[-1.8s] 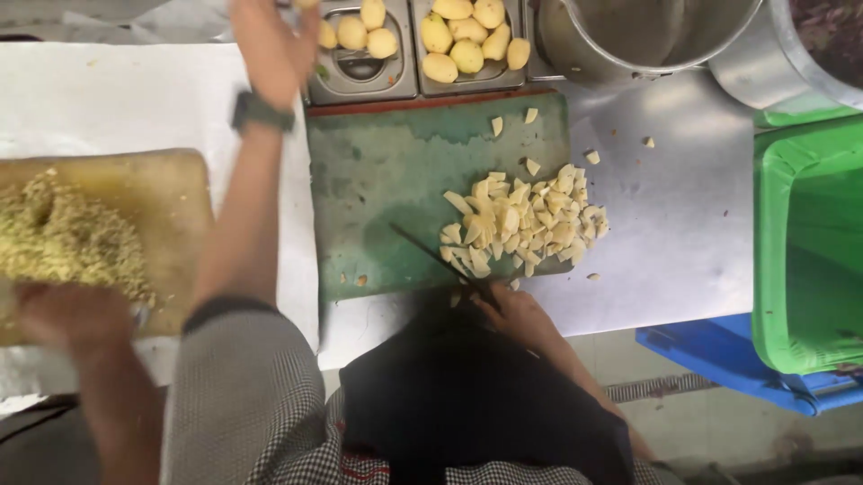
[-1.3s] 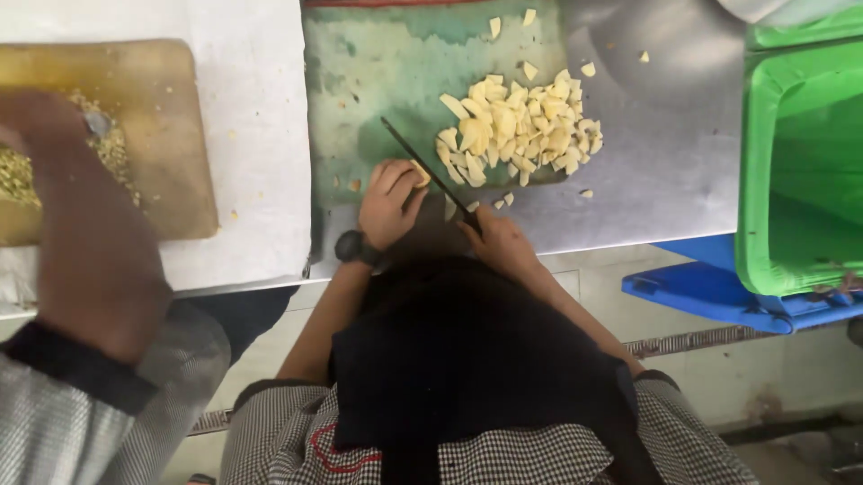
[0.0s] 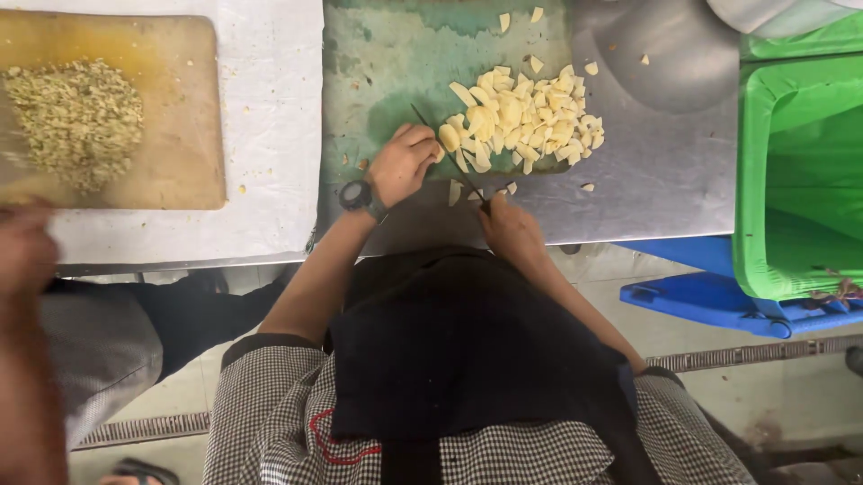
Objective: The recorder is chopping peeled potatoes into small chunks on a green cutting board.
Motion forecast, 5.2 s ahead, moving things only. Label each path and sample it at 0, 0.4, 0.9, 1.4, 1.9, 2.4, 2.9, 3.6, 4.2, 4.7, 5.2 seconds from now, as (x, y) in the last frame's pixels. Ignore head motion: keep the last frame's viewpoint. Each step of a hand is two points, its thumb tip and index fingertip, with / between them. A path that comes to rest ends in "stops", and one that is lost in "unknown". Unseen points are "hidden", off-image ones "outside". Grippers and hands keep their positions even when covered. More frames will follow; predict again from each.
black-handled kitchen knife: (452, 158) (449, 154) (447, 146) (443, 146) (436, 148) (431, 147) (449, 185) (463, 130) (458, 154) (451, 139) (448, 140)
peeled potato: (437, 148) (436, 151) (436, 155) (436, 152) (436, 155) (427, 151) (455, 131) (430, 146) (446, 151) stops
left hand: (433, 160)/(435, 154) (430, 161)/(436, 153) (433, 163)/(438, 157) (433, 163)/(435, 157) (430, 161)/(435, 154) (430, 160)/(435, 153) (451, 136)/(454, 119) (437, 156)/(430, 140) (440, 160)/(446, 152) (444, 163)/(448, 156) (442, 166)/(447, 160)
right hand: (478, 211)/(496, 207) (468, 203)/(485, 202) (465, 198)/(488, 202) (463, 200)/(484, 201) (457, 199)/(478, 202) (455, 203)/(475, 202) (447, 202)/(467, 200) (471, 187)/(489, 192) (475, 206)/(494, 208) (466, 194)/(488, 197) (465, 198)/(485, 200)

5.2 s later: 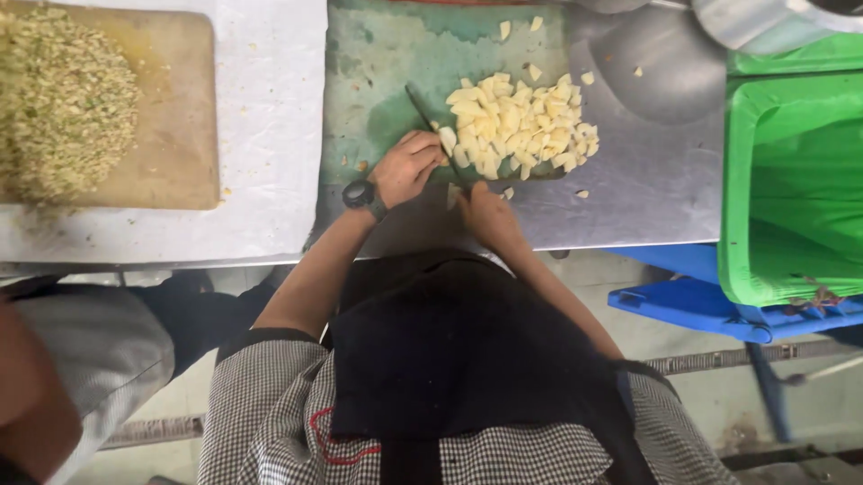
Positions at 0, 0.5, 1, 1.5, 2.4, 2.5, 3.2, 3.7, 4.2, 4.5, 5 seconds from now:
black-handled kitchen knife: (440, 140) (431, 147) (430, 142) (460, 123) (450, 155) (456, 155) (456, 146) (449, 131) (458, 133) (454, 167) (444, 132)
peeled potato: hidden hidden hidden hidden hidden hidden (413, 74) (419, 150) (434, 147) (437, 148) (441, 151)
left hand: (433, 166)/(438, 160) (433, 162)/(437, 155) (428, 164)/(438, 153) (426, 167)/(427, 159) (456, 7)/outside outside (419, 90)/(403, 71) (422, 167)/(415, 151) (433, 166)/(431, 148) (435, 165)/(435, 149) (443, 162)/(448, 144)
right hand: (456, 198)/(476, 200) (454, 202)/(474, 201) (449, 198)/(471, 201) (462, 155)/(462, 179) (468, 211)/(484, 216) (473, 210)/(488, 213) (476, 205)/(494, 205) (465, 197)/(483, 201) (471, 196)/(492, 202) (478, 219)/(496, 219) (456, 187)/(473, 197)

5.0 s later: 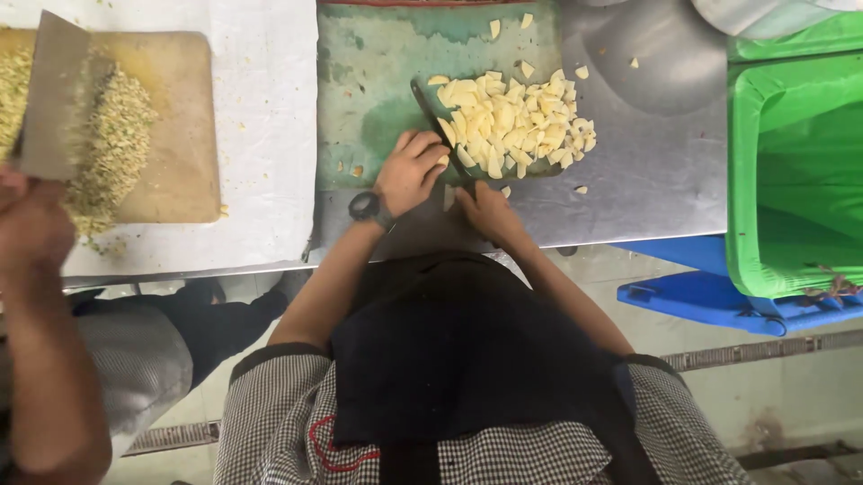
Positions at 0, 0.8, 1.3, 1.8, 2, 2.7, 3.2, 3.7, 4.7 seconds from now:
black-handled kitchen knife: (444, 136) (442, 148) (444, 147) (440, 140) (435, 144) (439, 140) (476, 98) (502, 147) (469, 151)
peeled potato: (438, 156) (440, 153) (439, 157) (432, 159) (433, 161) (436, 162) (440, 144) (445, 126) (434, 122)
left hand: (441, 167)/(445, 150) (439, 162)/(441, 153) (433, 164)/(435, 158) (425, 166)/(441, 154) (422, 167)/(438, 157) (423, 168)/(436, 160) (430, 140)/(429, 123) (452, 139)/(446, 113) (446, 135)/(438, 109)
right hand: (457, 191)/(475, 200) (465, 202)/(485, 204) (464, 200)/(486, 202) (462, 201)/(483, 204) (459, 201)/(478, 202) (455, 189)/(477, 202) (480, 131)/(469, 156) (495, 192)/(497, 203) (482, 205)/(495, 212)

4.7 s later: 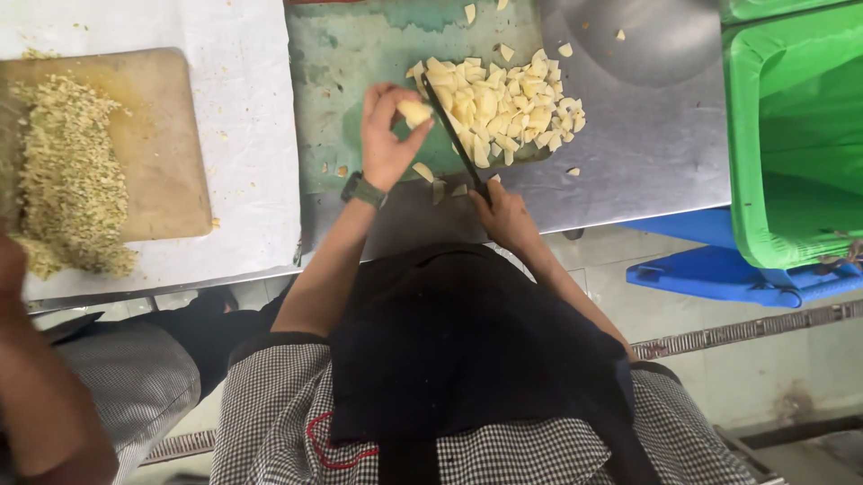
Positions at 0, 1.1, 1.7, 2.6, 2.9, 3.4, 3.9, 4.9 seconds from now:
black-handled kitchen knife: (456, 140) (431, 138) (428, 132) (464, 98) (474, 113) (452, 148) (430, 151) (433, 140)
peeled potato: (414, 113) (424, 143) (426, 135) (428, 136) hidden hidden hidden hidden
peeled potato: hidden hidden hidden hidden hidden hidden outside (413, 139)
left hand: (428, 125)/(416, 100) (430, 151)/(429, 145) (427, 149)/(427, 144) (430, 152)/(427, 143) (392, 130)/(385, 118) (330, 7)/outside outside (415, 154)/(413, 142)
right hand: (472, 195)/(487, 200) (456, 192)/(476, 193) (448, 189)/(471, 192) (470, 122)/(465, 148) (474, 142)/(473, 162) (472, 203)/(486, 201) (465, 197)/(477, 194) (462, 194)/(480, 193)

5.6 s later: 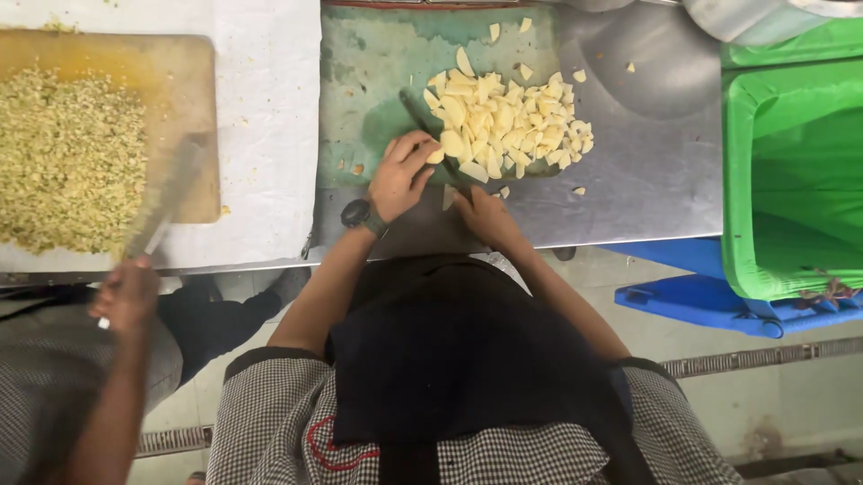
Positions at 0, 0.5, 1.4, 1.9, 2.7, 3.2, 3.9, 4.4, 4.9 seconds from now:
black-handled kitchen knife: (437, 145) (450, 165) (441, 153) (436, 153) (431, 154) (444, 139) (402, 161) (442, 164) (448, 173)
peeled potato: (433, 154) (434, 160) (435, 158) (433, 156) (435, 156) (433, 152) (433, 132) (430, 158) (433, 166)
left hand: (432, 167)/(437, 150) (427, 166)/(434, 160) (429, 165)/(435, 158) (429, 163)/(433, 159) (427, 163)/(430, 159) (424, 157)/(424, 153) (458, 156)/(466, 144) (444, 164)/(430, 149) (431, 172)/(434, 166)
right hand: (455, 198)/(473, 201) (473, 215)/(493, 216) (460, 204)/(482, 208) (460, 206)/(480, 210) (455, 207)/(472, 208) (456, 190)/(473, 207) (437, 222)/(447, 219) (459, 212)/(473, 218) (470, 224)/(489, 222)

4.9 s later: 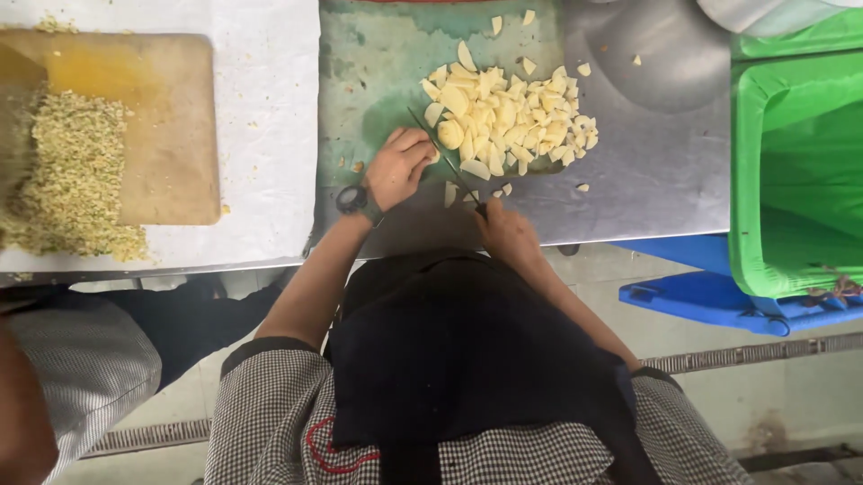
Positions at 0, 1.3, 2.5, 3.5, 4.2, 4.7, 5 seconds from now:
black-handled kitchen knife: (446, 160) (431, 148) (486, 97) (554, 116) (542, 104) (456, 140) (454, 165)
peeled greenish potato: hidden hidden hidden outside outside (441, 133) (435, 137)
left hand: (428, 159)/(430, 153) (426, 161)/(428, 158) (453, 180)/(428, 106) (507, 98)/(504, 65) outside (444, 158)/(439, 138) (434, 156)/(437, 140)
right hand: (470, 212)/(489, 210) (450, 197)/(472, 199) (496, 132)/(481, 161) (555, 169)/(543, 184) (544, 150)/(532, 169) (480, 199)/(495, 196) (477, 219)/(493, 211)

